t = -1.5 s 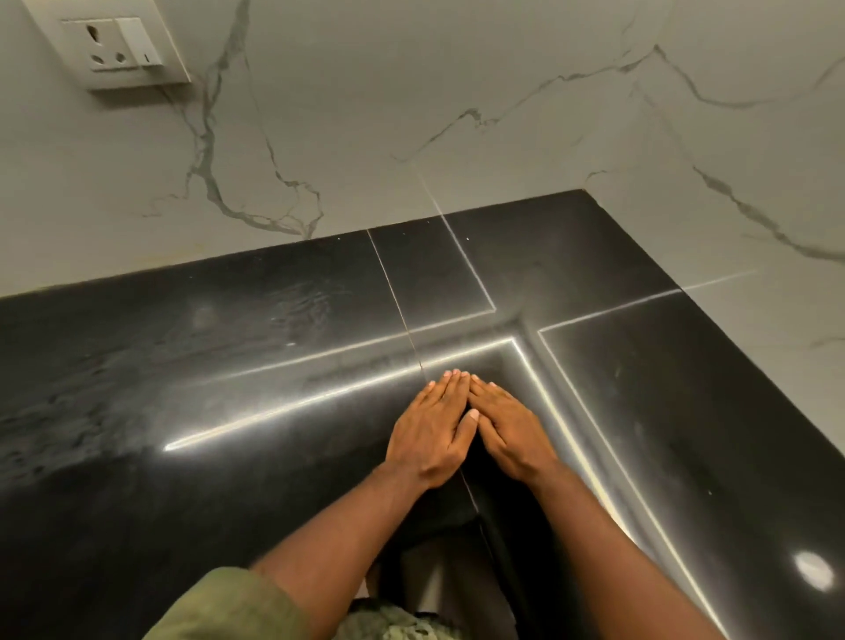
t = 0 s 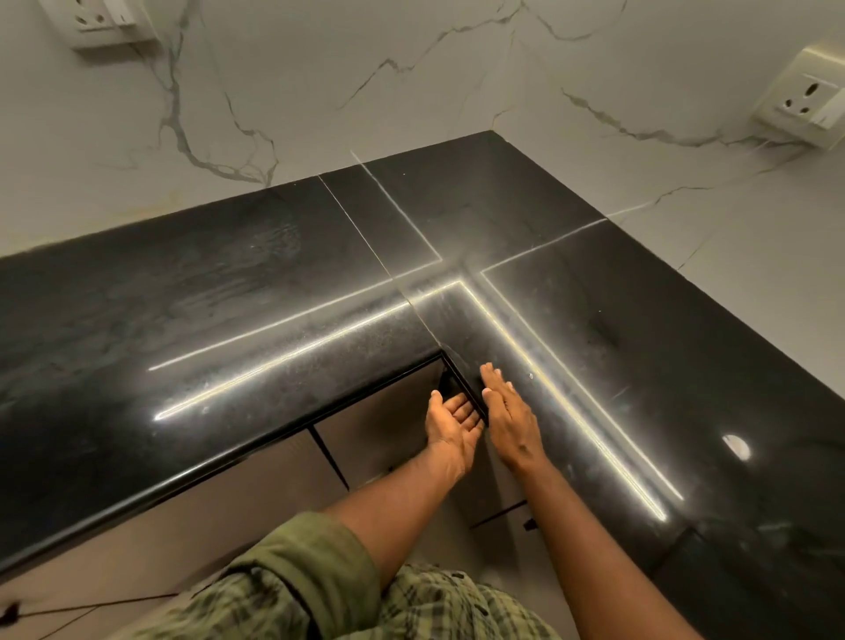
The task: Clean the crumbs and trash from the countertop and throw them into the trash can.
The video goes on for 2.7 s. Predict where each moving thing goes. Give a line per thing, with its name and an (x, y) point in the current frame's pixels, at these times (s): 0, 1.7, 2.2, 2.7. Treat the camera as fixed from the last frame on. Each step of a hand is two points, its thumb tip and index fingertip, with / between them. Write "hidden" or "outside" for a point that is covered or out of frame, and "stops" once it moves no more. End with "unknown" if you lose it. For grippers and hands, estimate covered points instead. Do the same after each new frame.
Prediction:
small pale crumbs: hidden (346, 499) (150, 620) hidden
left hand: (442, 391)/(473, 394) (263, 473)/(329, 489) outside unknown
right hand: (488, 391)/(483, 366) (353, 492)/(330, 484) (158, 602)/(140, 614) outside

